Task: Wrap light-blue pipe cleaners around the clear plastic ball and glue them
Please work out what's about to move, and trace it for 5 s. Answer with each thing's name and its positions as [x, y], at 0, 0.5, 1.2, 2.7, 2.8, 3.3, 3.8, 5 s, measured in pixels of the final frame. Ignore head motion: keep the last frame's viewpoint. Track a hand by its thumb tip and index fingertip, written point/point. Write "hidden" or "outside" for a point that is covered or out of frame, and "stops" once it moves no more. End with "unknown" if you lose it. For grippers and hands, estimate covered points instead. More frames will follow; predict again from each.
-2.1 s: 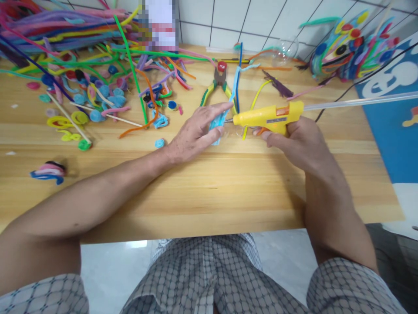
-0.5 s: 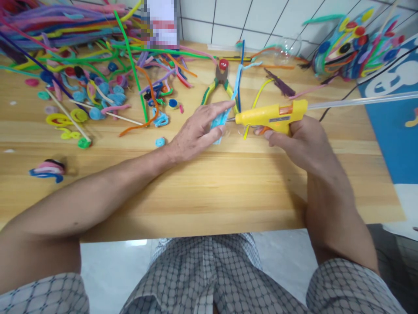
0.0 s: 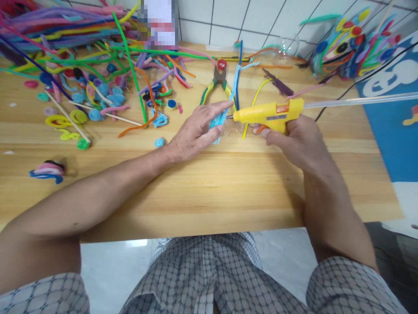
yellow hot glue gun: [275, 114] [277, 114] [275, 116] [293, 104] [328, 87] [331, 105] [332, 113] [332, 113]
left hand: [224, 133]/[237, 103] [224, 133]/[236, 104] [225, 133]/[237, 104] [225, 134]/[237, 105] [225, 133]/[235, 104] [224, 129]/[229, 100] [223, 132]/[226, 112] [224, 131]/[227, 113]
right hand: [254, 130]/[257, 129] [254, 129]/[258, 132] [255, 132]/[258, 133] [268, 125]/[271, 124] [296, 114]/[296, 115] unknown

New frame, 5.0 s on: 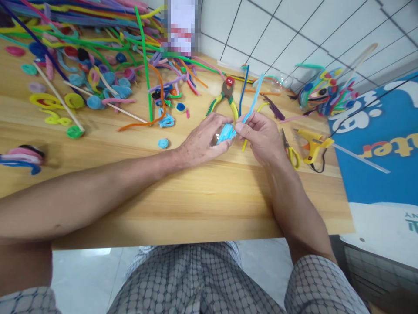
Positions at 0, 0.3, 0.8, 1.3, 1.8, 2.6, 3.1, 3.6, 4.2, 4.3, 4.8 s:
right hand: [231, 122]/[237, 125] [229, 125]/[238, 125] [228, 128]/[234, 127] [223, 132]/[232, 129] [226, 130]/[232, 128] [229, 131]/[232, 129] [228, 133]/[232, 130] [232, 128]/[233, 127] stops

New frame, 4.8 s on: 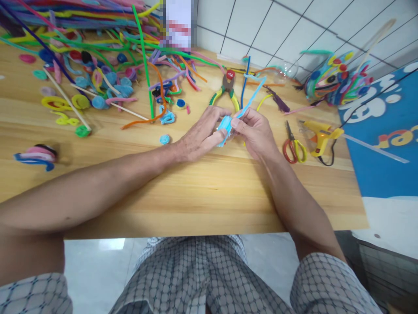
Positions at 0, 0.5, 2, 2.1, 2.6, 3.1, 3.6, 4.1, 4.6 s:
right hand: [230, 120]/[233, 121] [230, 121]/[233, 121] [230, 120]/[236, 123] [229, 120]/[235, 123] [231, 122]/[239, 102] [226, 129]/[227, 125] [225, 131]/[227, 127] [233, 114]/[243, 123] [223, 121]/[237, 131]

